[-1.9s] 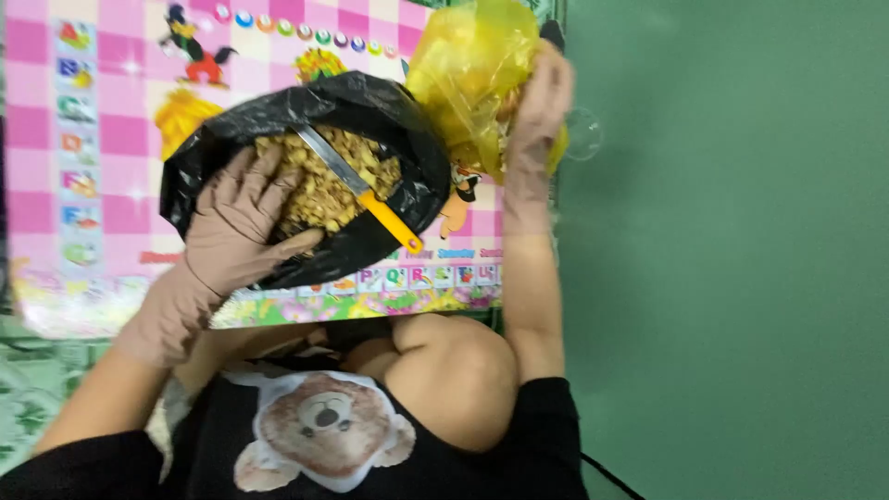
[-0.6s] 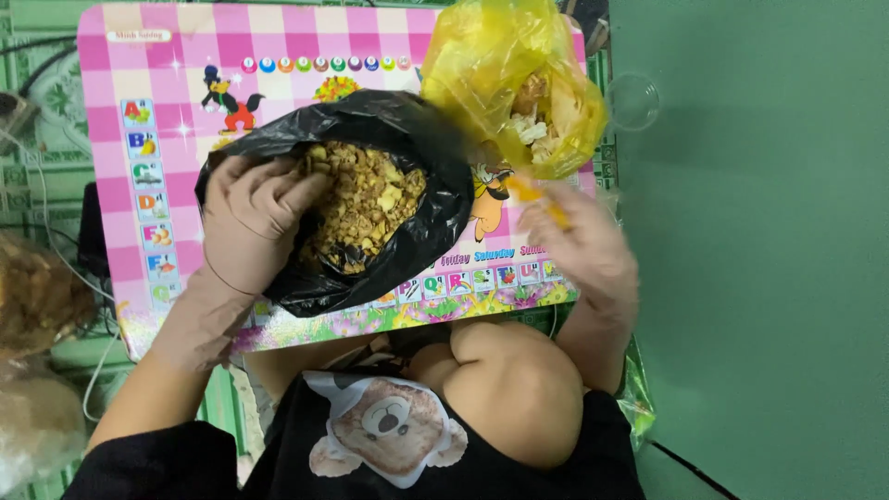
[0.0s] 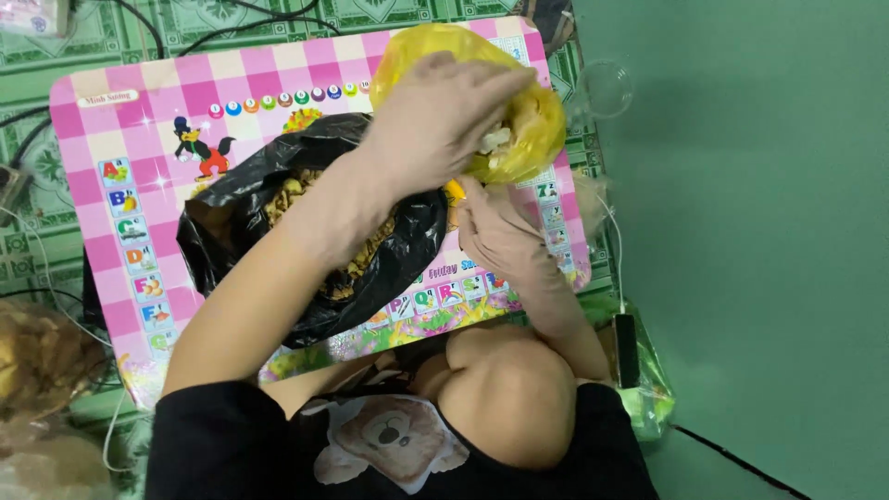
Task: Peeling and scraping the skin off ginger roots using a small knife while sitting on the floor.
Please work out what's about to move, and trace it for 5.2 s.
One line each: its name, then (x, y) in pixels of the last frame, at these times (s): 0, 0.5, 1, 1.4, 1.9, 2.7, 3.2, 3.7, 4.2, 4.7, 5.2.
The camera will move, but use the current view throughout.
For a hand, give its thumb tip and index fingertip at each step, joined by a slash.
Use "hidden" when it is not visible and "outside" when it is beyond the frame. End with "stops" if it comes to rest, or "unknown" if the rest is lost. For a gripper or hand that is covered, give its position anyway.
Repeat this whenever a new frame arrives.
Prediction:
small knife with orange handle: (453, 187) (573, 159) (566, 187) (585, 176) (567, 168) (569, 155) (576, 155) (596, 184) (585, 173) (586, 162) (565, 161)
yellow plastic bag: (479, 100) (478, 103) (490, 101) (490, 97) (493, 110) (490, 108) (493, 105) (525, 98) stops
knobby ginger root: (487, 99) (487, 99) (487, 99) (487, 99) (487, 99) (487, 99) (487, 99) (514, 114) (509, 104) (474, 98) (475, 98)
left hand: (507, 110)/(531, 68) (463, 152)/(420, 50) (490, 121)/(506, 46) (471, 111)/(507, 49) (485, 126)/(516, 79) (471, 153)/(467, 47) (399, 94)/(405, 45) (519, 120)/(551, 79) (518, 119)/(527, 92) (478, 124)/(496, 79) (474, 134)/(491, 93)
right hand: (465, 211)/(461, 177) (594, 204)/(593, 144) (593, 221)/(578, 183) (610, 216)/(600, 170) (601, 212)/(592, 170) (597, 192)/(592, 158) (596, 193)/(614, 149) (617, 220)/(611, 171) (609, 214)/(608, 168) (610, 216)/(621, 168) (587, 218)/(599, 168)

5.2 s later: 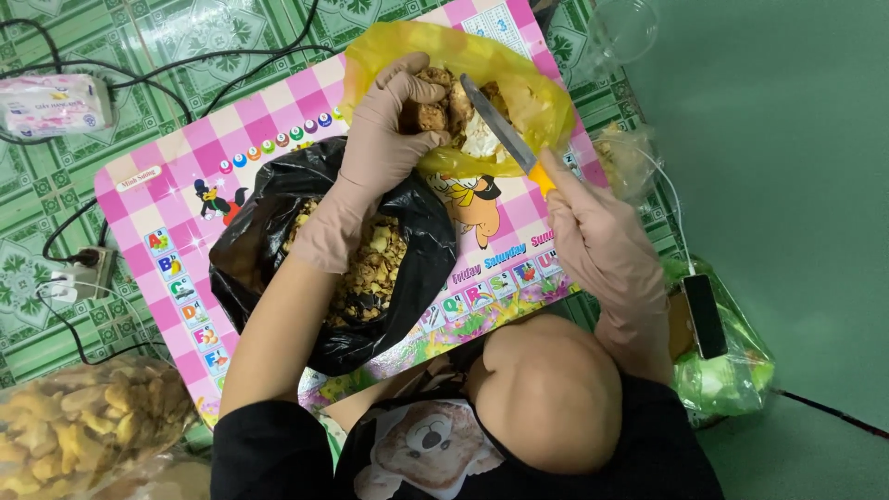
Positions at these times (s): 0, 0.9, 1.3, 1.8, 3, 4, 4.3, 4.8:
small knife with orange handle: (520, 150) (467, 144) (454, 144) (446, 139) (470, 156) (467, 148) (468, 150) (484, 165)
knobby ginger root: (439, 103) (427, 100) (427, 103) (428, 104) (444, 109) (470, 105) stops
left hand: (437, 142)/(436, 99) (440, 134)/(424, 98) (434, 142)/(416, 109) (425, 145)/(408, 109) (449, 150)/(433, 115) (448, 146)/(425, 122) (438, 137)/(415, 103) (445, 141)/(426, 104)
right hand: (552, 207)/(549, 152) (495, 217)/(497, 154) (479, 205)/(477, 141) (465, 203)/(461, 136) (479, 197)/(474, 144) (478, 191)/(492, 152) (496, 203)/(502, 159) (501, 194)/(502, 167)

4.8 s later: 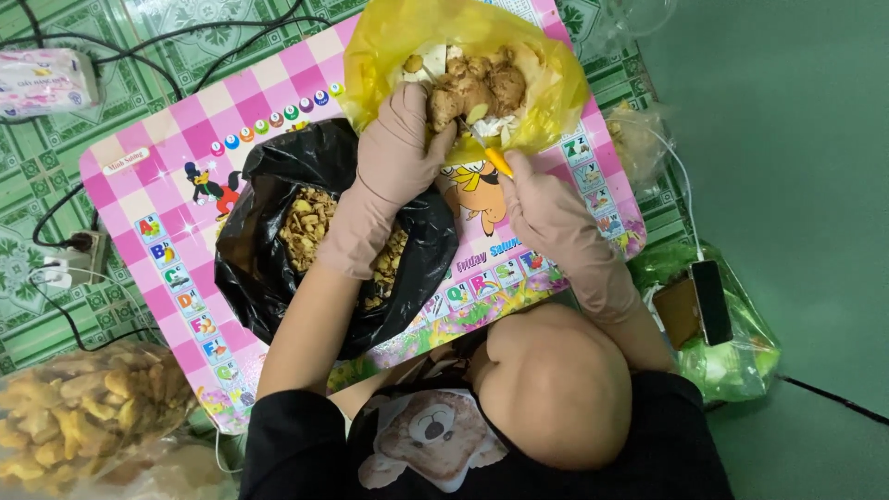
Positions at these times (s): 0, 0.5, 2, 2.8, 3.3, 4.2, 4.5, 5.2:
small knife with orange handle: (489, 153) (498, 145) (468, 136) (466, 131) (471, 134) (468, 145) (481, 167) (487, 144)
knobby ginger root: (472, 90) (479, 91) (469, 96) (452, 87) (459, 89) (451, 104) (450, 103) (450, 96)
left hand: (448, 128)/(427, 88) (456, 133)/(427, 106) (444, 128)/(418, 112) (441, 128)/(402, 85) (447, 127)/(407, 81) (438, 150)/(447, 94) (427, 142)/(441, 92) (439, 142)/(441, 86)
right hand: (508, 184)/(509, 155) (508, 164)/(537, 164) (477, 147)/(499, 141) (481, 156)/(492, 134) (476, 154)/(504, 124) (473, 157)/(487, 152) (497, 192)/(505, 176) (501, 159)/(509, 163)

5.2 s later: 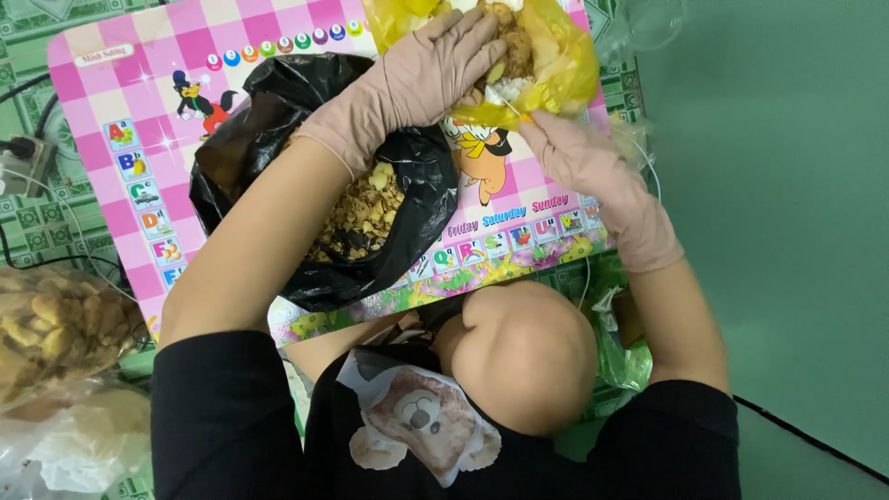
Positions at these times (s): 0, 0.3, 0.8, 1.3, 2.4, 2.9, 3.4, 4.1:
small knife with orange handle: (517, 112) (505, 97) (495, 87) (492, 78) (493, 79) (496, 74) (488, 73) (474, 58)
knobby ginger root: (506, 47) (506, 42) (505, 42) (501, 39) (502, 31) (502, 29) (494, 26) (475, 22)
left hand: (479, 95)/(500, 33) (477, 90)/(494, 28) (478, 86)/(492, 31) (478, 78)/(490, 32) (471, 66)/(494, 29) (472, 77)/(496, 25) (468, 65)/(499, 26) (464, 55)/(418, 10)
right hand: (529, 130)/(533, 137) (514, 109)/(524, 121) (499, 98)/(516, 107) (489, 85)/(503, 96) (495, 89)/(511, 99) (499, 87)/(511, 92) (491, 84)/(495, 87) (473, 74)/(484, 81)

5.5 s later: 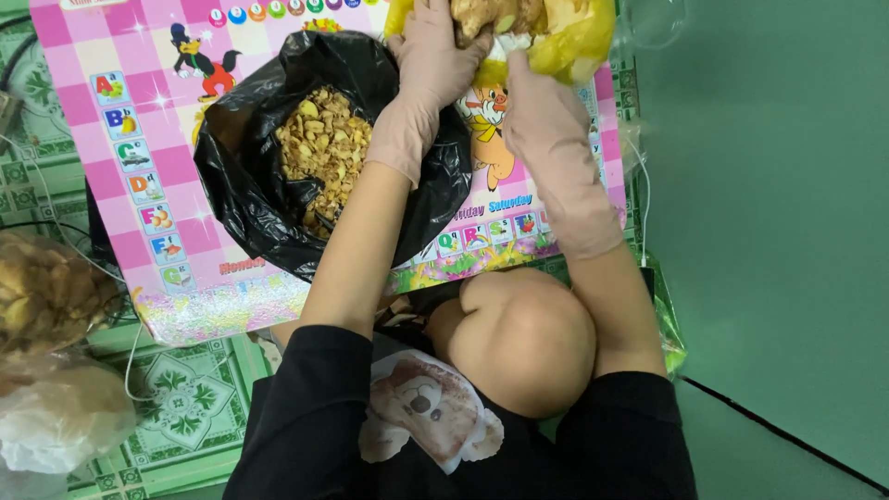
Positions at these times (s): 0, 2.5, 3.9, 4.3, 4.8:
small knife with orange handle: hidden (517, 36) (514, 85) (524, 122) (558, 145)
knobby ginger root: (495, 15) (469, 23) (483, 34) (506, 37) (506, 32)
left hand: (488, 37)/outside (441, 20)/(441, 13) (458, 48)/outside (479, 110)/(510, 22) (457, 37)/outside
right hand: (522, 97)/(520, 81) (538, 62)/(549, 63) (521, 114)/(530, 109) (526, 143)/(533, 113) (562, 167)/(568, 128)

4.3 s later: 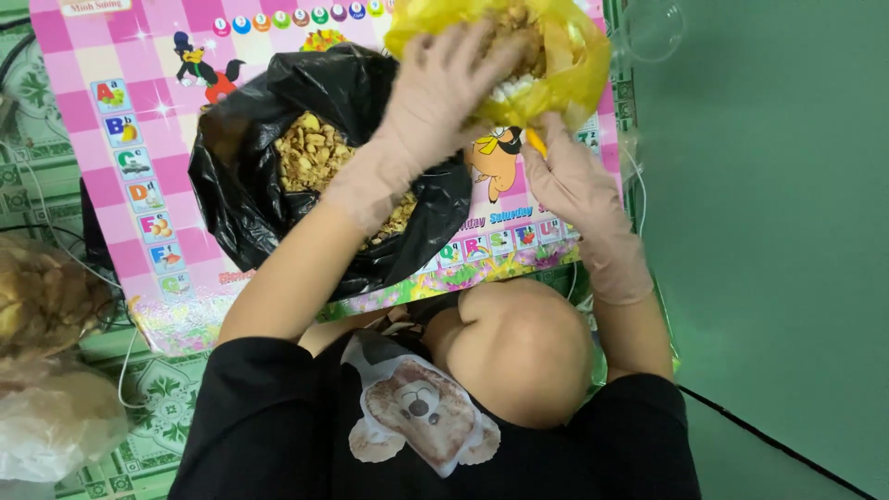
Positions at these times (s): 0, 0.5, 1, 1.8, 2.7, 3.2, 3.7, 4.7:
small knife with orange handle: (529, 133) (563, 157) (585, 117) (570, 88) (545, 84) (541, 77) (565, 70) (572, 59)
left hand: (483, 120)/(516, 33) (462, 46)/outside (469, 34)/outside (475, 91)/(495, 10) (508, 82)/(502, 11) (514, 86)/(496, 7) (513, 81)/outside (518, 95)/(496, 6)
right hand: (531, 154)/(538, 124) (567, 180)/(574, 141) (599, 159)/(600, 133) (592, 95)/(596, 101) (564, 101)/(564, 73) (584, 83)/(580, 69) (597, 77)/(621, 94) (626, 45)/(629, 67)

